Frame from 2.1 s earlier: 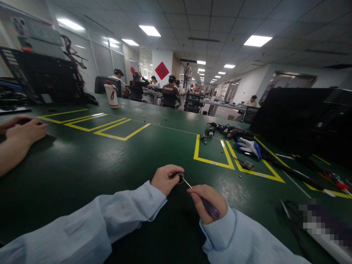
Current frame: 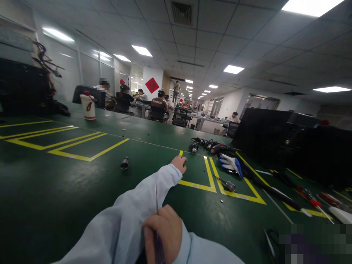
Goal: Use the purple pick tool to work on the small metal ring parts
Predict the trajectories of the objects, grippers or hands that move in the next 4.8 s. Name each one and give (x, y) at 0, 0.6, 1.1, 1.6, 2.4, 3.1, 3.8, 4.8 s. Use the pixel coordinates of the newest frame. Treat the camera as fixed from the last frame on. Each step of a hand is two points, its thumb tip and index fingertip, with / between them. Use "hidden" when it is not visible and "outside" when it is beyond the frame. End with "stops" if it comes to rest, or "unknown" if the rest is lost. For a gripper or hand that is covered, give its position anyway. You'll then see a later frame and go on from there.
purple pick tool: (158, 226) (162, 252) (169, 253) (168, 252) (167, 230) (163, 225) stops
cylindrical metal ring connector: hidden (136, 196) (135, 214) (143, 224) (144, 224) (144, 220) stops
left hand: (184, 166)/(187, 162) (147, 201)/(147, 182) (156, 220)/(147, 213) (156, 224)/(149, 224) (155, 224)/(150, 225) (155, 221)/(150, 222) stops
right hand: (148, 233)/(143, 236) (153, 252)/(147, 253) (163, 257)/(157, 247) (157, 246)/(154, 253) (166, 224)/(162, 232) (167, 220)/(162, 227) (166, 223)/(161, 225) (164, 225)/(161, 226)

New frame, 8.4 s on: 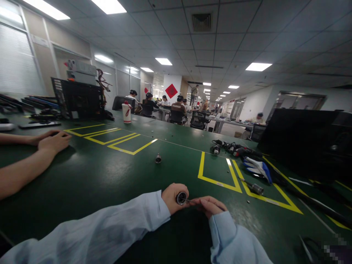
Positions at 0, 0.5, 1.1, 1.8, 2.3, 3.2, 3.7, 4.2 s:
purple pick tool: (196, 205) (197, 206) (199, 202) (202, 209) (200, 211) (201, 213) (200, 211) (204, 210)
cylindrical metal ring connector: (181, 198) (181, 198) (181, 195) (180, 194) (178, 190) (179, 191) (177, 189) (174, 184)
left hand: (190, 205)/(185, 203) (189, 204)/(185, 202) (189, 204)/(184, 200) (184, 198)/(183, 198) (189, 197)/(183, 194) (188, 196)/(183, 195) (191, 197)/(182, 194) (188, 188)/(180, 187)
right hand: (200, 200)/(194, 202) (198, 202)/(193, 204) (198, 200)/(194, 200) (195, 206)/(192, 204) (192, 210)/(189, 205) (193, 210)/(189, 206) (193, 210)/(189, 206) (200, 207)/(192, 211)

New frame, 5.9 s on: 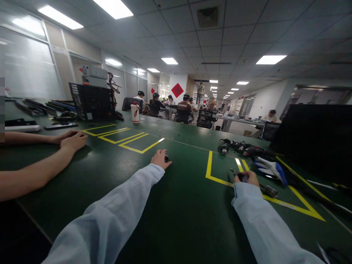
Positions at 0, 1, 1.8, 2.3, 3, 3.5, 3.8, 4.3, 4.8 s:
purple pick tool: (245, 176) (248, 174) (205, 202) (204, 205) (199, 197) (199, 194) stops
cylindrical metal ring connector: (166, 158) (188, 199) (183, 184) (187, 189) (185, 185) stops
left hand: (170, 162)/(166, 151) (193, 205)/(185, 198) (189, 194)/(184, 184) (193, 191)/(187, 191) (190, 186)/(186, 187) (189, 184)/(185, 186) (191, 185)/(184, 187) (190, 187)/(186, 188) (191, 188)/(186, 189)
right hand: (236, 177)/(241, 175) (237, 176)/(238, 174) (200, 195)/(197, 204) (196, 199)/(197, 205) (198, 193)/(195, 198) (199, 192)/(197, 196) (200, 191)/(197, 195) (199, 191)/(198, 196) (202, 190)/(199, 195)

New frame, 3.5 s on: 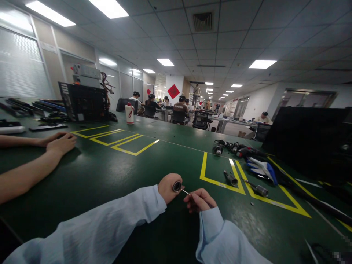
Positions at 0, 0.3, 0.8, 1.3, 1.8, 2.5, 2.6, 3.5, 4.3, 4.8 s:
left hand: (183, 186)/(179, 188) (185, 187)/(178, 189) (184, 189)/(180, 190) (185, 190)/(180, 191) (184, 192)/(180, 192) (184, 194)/(181, 194) (185, 193)/(180, 193) (186, 199)/(182, 196) stops
right hand: (192, 194)/(190, 198) (193, 193)/(191, 197) (192, 193)/(191, 198) (195, 192)/(193, 197) (193, 193)/(191, 200) (195, 192)/(193, 198) (196, 191)/(194, 197) (194, 195)/(193, 205) (195, 194)/(195, 202) (196, 192)/(195, 199)

